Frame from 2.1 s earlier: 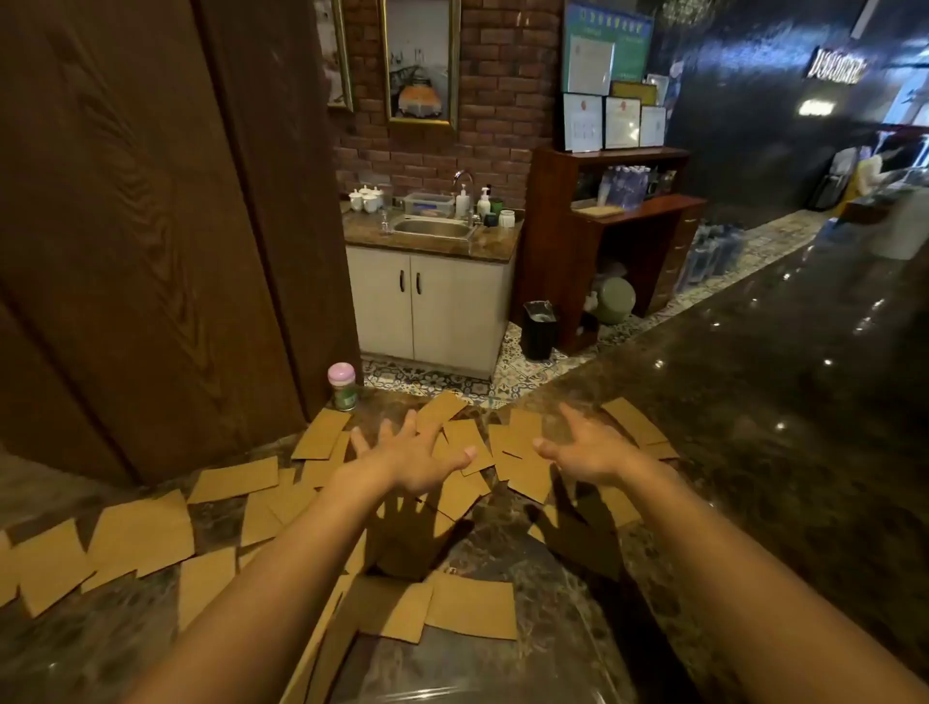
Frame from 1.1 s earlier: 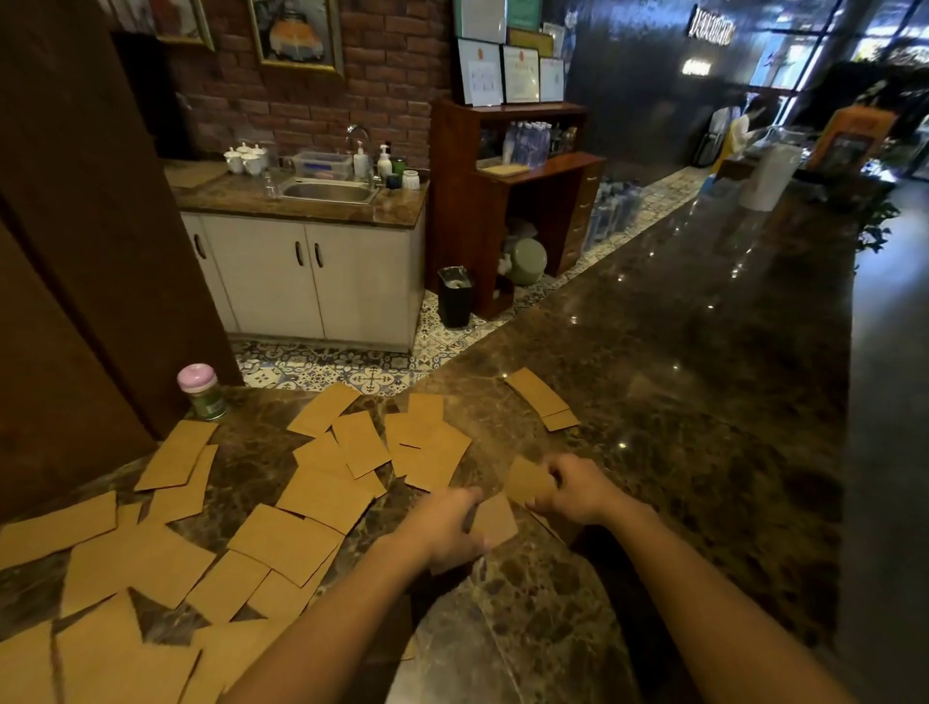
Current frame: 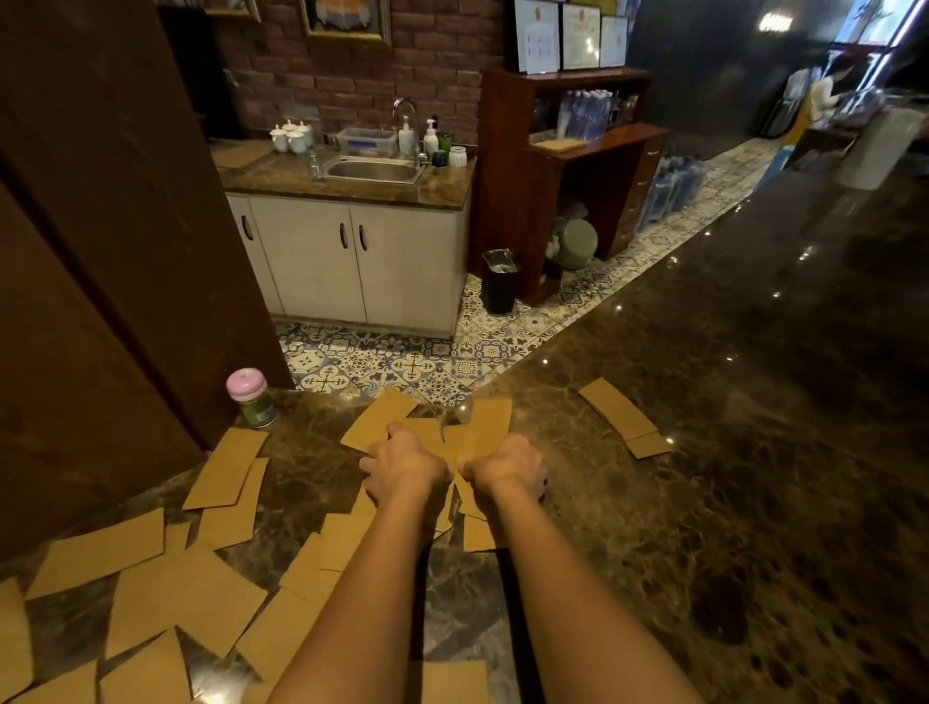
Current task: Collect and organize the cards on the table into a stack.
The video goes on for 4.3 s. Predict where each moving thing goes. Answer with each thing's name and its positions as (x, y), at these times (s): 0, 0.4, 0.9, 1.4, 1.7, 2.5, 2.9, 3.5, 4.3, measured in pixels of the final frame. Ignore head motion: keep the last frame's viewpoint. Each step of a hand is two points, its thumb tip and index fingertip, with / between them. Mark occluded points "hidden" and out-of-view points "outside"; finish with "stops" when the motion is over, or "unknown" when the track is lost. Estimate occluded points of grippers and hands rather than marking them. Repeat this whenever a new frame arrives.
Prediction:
bunch of brown cards: (462, 453) (522, 438) (476, 445) (485, 444) (458, 472) (402, 619) outside outside outside
left hand: (447, 472)/(399, 441) (441, 448)/(434, 438) (446, 452)/(452, 456) (451, 418)/(458, 407) (449, 420)/(493, 426) (402, 657)/(455, 564) outside/(419, 661) outside/(415, 659) outside/(313, 690)
right hand: (453, 464)/(501, 455) (489, 474)/(518, 462) (456, 467)/(477, 464) (487, 428)/(487, 412) (431, 451)/(476, 397) outside/(390, 648) (361, 538)/(339, 459) outside outside

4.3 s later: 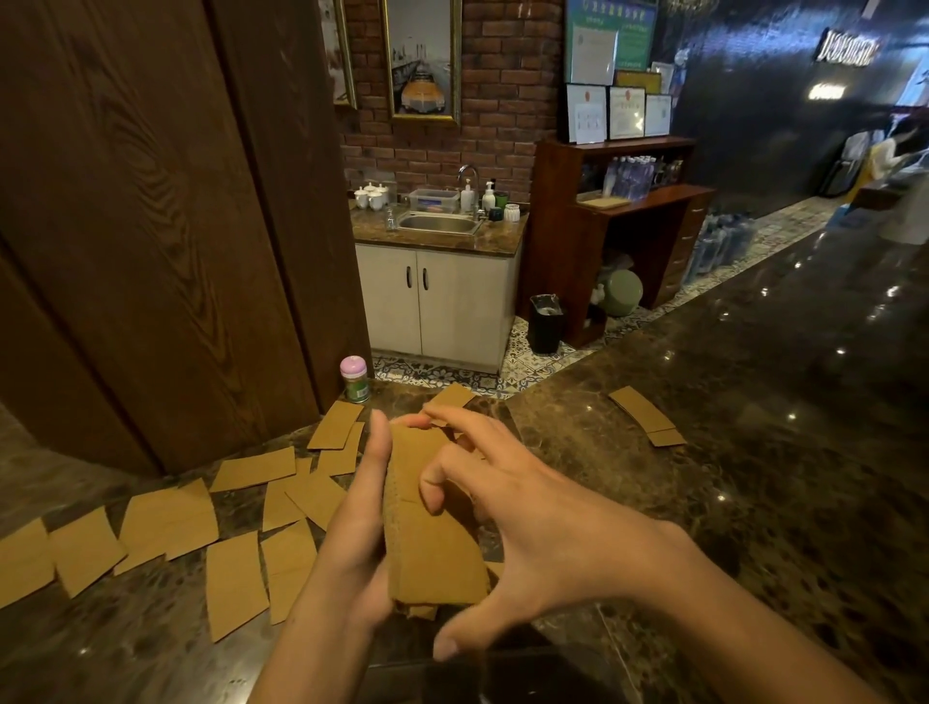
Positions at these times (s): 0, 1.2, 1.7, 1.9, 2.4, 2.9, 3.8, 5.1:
bunch of brown cards: (431, 520) (423, 560) (467, 564) (474, 557) (423, 576) (435, 568) (467, 543) (448, 545)
left hand: (387, 415)/(456, 422) (436, 572)/(417, 536) (462, 581)/(434, 537) (468, 575)/(437, 540) (428, 546)/(458, 552) (452, 602)/(433, 551) (469, 572)/(437, 533) (455, 558)/(428, 520)
right hand: (439, 642)/(430, 512) (533, 557)/(530, 515) (510, 581)/(501, 548) (520, 566)/(515, 545) (507, 594)/(505, 539) (570, 605)/(544, 592) (500, 563)/(489, 528) (547, 541)/(525, 504)

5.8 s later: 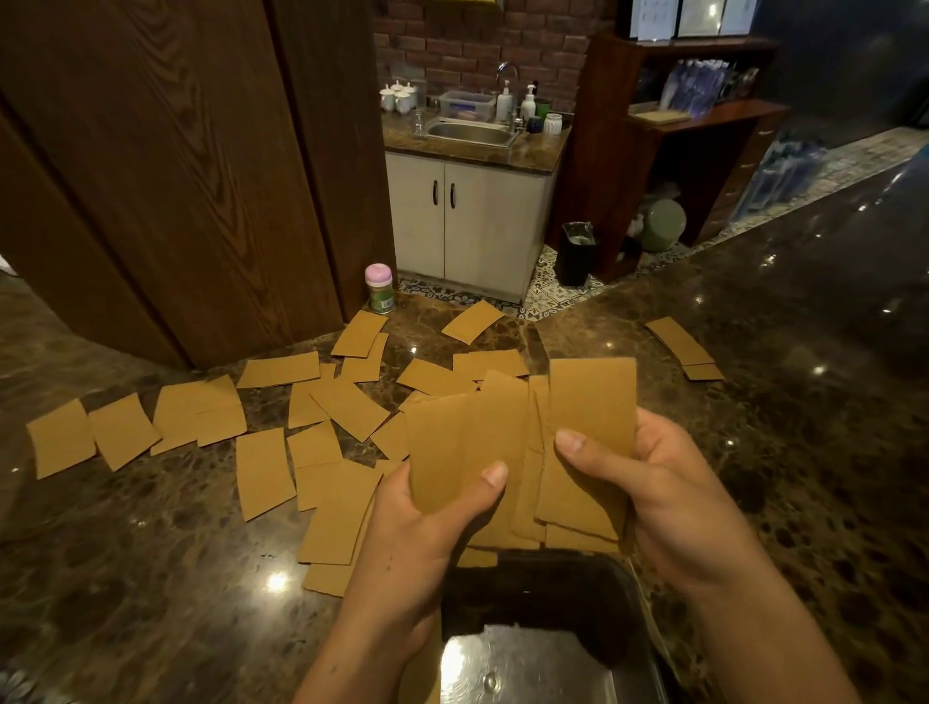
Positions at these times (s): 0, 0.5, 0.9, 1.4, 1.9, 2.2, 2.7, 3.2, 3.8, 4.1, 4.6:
bunch of brown cards: (515, 457) (492, 459) (505, 454) (493, 441) (457, 442) (458, 448) (494, 451) (511, 444) (512, 456) (516, 448) (493, 443)
left hand: (506, 477)/(483, 447) (514, 481)/(490, 455) (530, 515)/(486, 466) (467, 464)/(440, 445) (434, 438)/(453, 415) (455, 453)/(439, 416) (468, 453)/(439, 412) (471, 450)/(452, 416) (462, 436)/(492, 432) (486, 466)/(483, 442) (445, 424)/(422, 402)
right hand: (569, 440)/(551, 398) (574, 561)/(498, 521) (610, 471)/(561, 425) (581, 410)/(556, 372) (571, 420)/(548, 388) (555, 430)/(541, 400) (543, 450)/(528, 409) (550, 438)/(545, 408) (525, 441)/(509, 413) (551, 404)/(536, 375) (531, 455)/(527, 419)

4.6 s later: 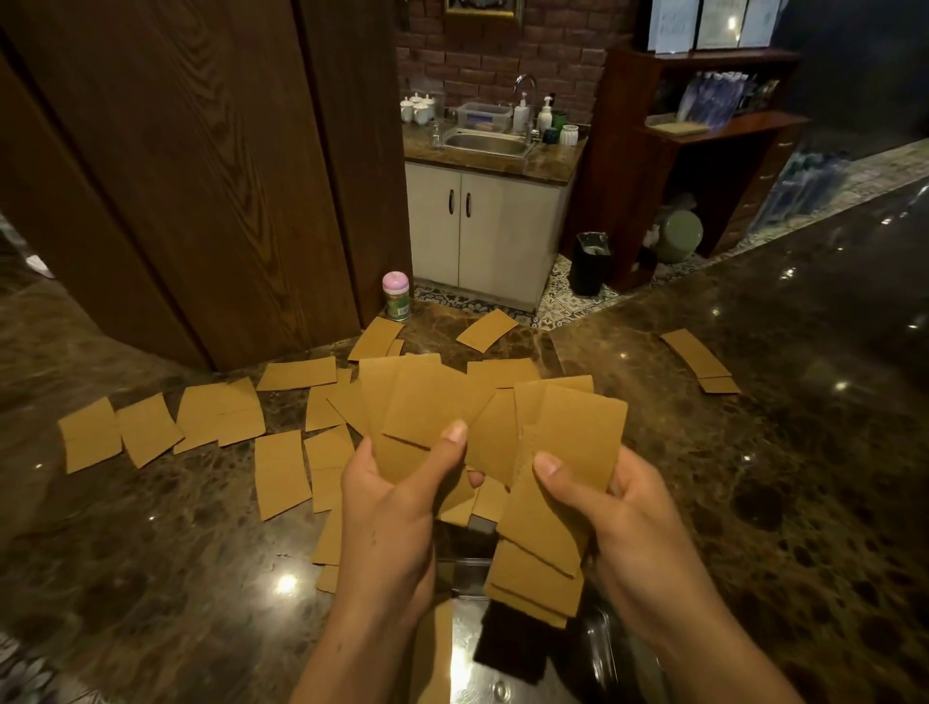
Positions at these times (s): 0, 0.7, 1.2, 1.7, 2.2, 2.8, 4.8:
bunch of brown cards: (508, 450) (586, 467) (562, 446) (597, 437) (585, 440) (587, 448) hidden
left hand: (462, 431)/(439, 408) (483, 442)/(494, 422) (534, 447)/(485, 366) (522, 483)/(513, 437) (474, 459)/(453, 424) (497, 467)/(454, 413) unknown
right hand: (546, 463)/(541, 428) (592, 441)/(566, 411) (561, 424)/(561, 384) (572, 409)/(558, 376) (578, 419)/(559, 391) (597, 414)/(582, 377) unknown

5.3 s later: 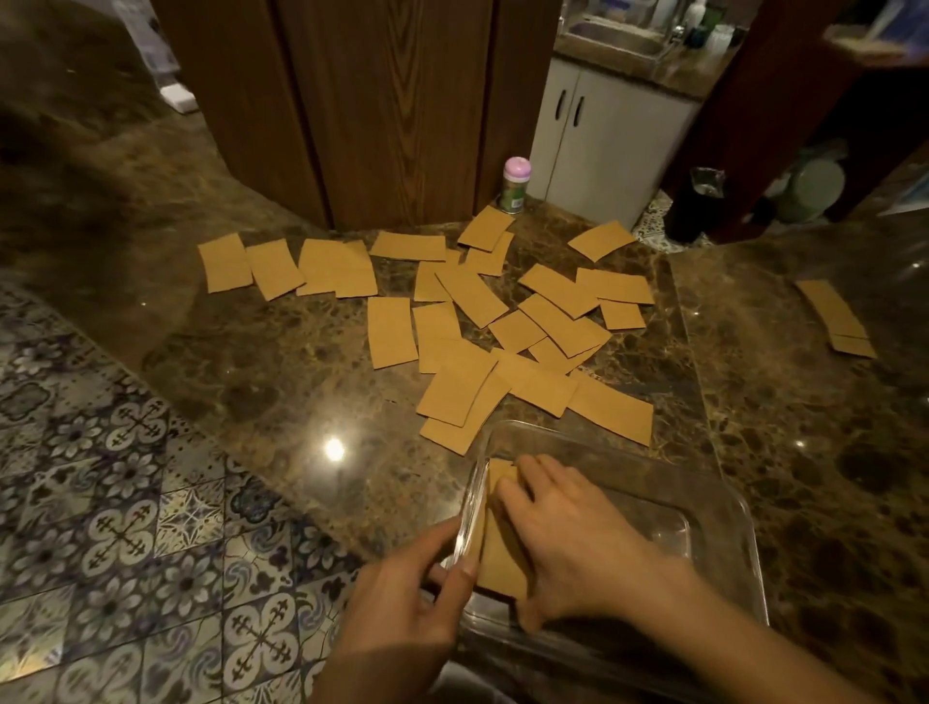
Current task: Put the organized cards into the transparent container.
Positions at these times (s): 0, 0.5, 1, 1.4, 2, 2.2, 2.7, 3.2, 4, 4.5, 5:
bunch of brown cards: (501, 534) (497, 516) (511, 495) stops
bunch of brown cards: (525, 380) (525, 380) (528, 348) (538, 351) (591, 352) (613, 328) (607, 290) (618, 277) (660, 247) (668, 240) (707, 256)
left hand: (478, 555)/(494, 511) (480, 552)/(504, 519) (490, 384)/(433, 348) (517, 385)/(487, 333) (503, 387)/(473, 338) (502, 333)/(463, 300) (580, 301)/(584, 250) (569, 293)/(574, 256) (619, 180)/(670, 212) (632, 210)/(646, 193) (655, 225)/(653, 204)
right hand: (514, 619)/(497, 483) (487, 587)/(495, 494) (536, 340)/(557, 342) (527, 387)/(597, 344) (594, 392)/(598, 382) (623, 366)/(610, 351) (618, 318)/(620, 269) (624, 312)/(636, 293) (660, 238)/(641, 226) (585, 353)/(612, 299) (679, 333)/(630, 286)

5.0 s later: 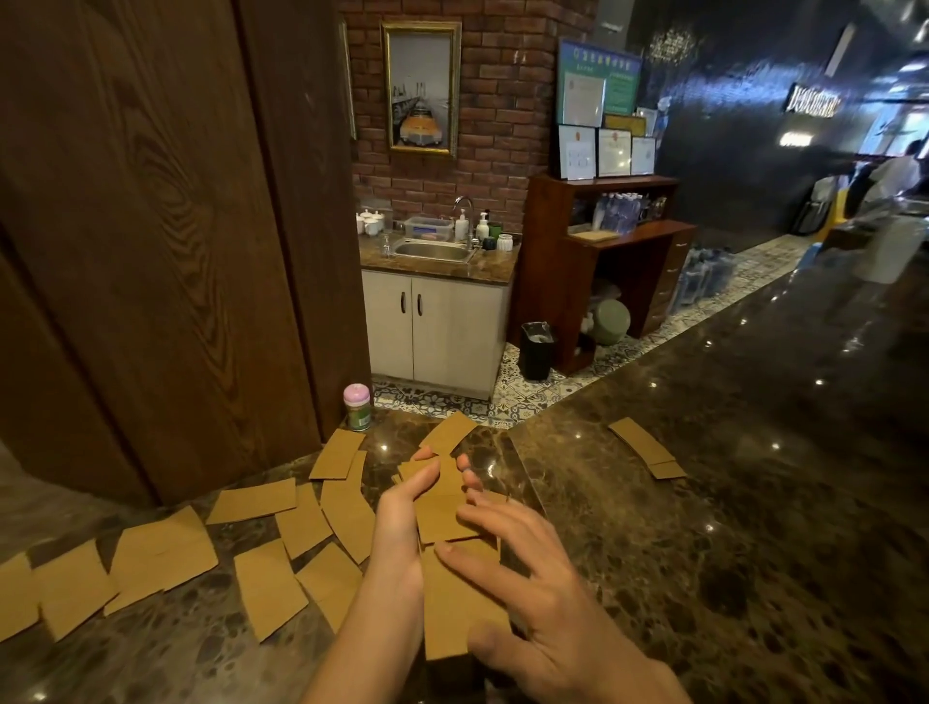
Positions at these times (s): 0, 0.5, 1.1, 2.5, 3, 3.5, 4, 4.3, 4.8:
bunch of brown cards: (456, 544) (477, 551) (459, 546) (444, 575) (421, 556) (417, 551) (446, 563) (422, 549) (443, 565)
left hand: (451, 464)/(446, 443) (485, 471)/(501, 478) (473, 520)/(495, 515) (445, 581)/(425, 546) (411, 559)/(379, 525) (409, 537)/(408, 523) (450, 585)/(431, 548) (408, 549)/(384, 516) (430, 554)/(424, 532)
right hand: (471, 601)/(438, 539) (455, 648)/(479, 559) (459, 649)/(465, 542) (484, 562)/(476, 540) (494, 575)/(481, 547) (508, 549)/(495, 514) (490, 531)/(476, 504) (487, 555)/(474, 531) (478, 574)/(464, 558)

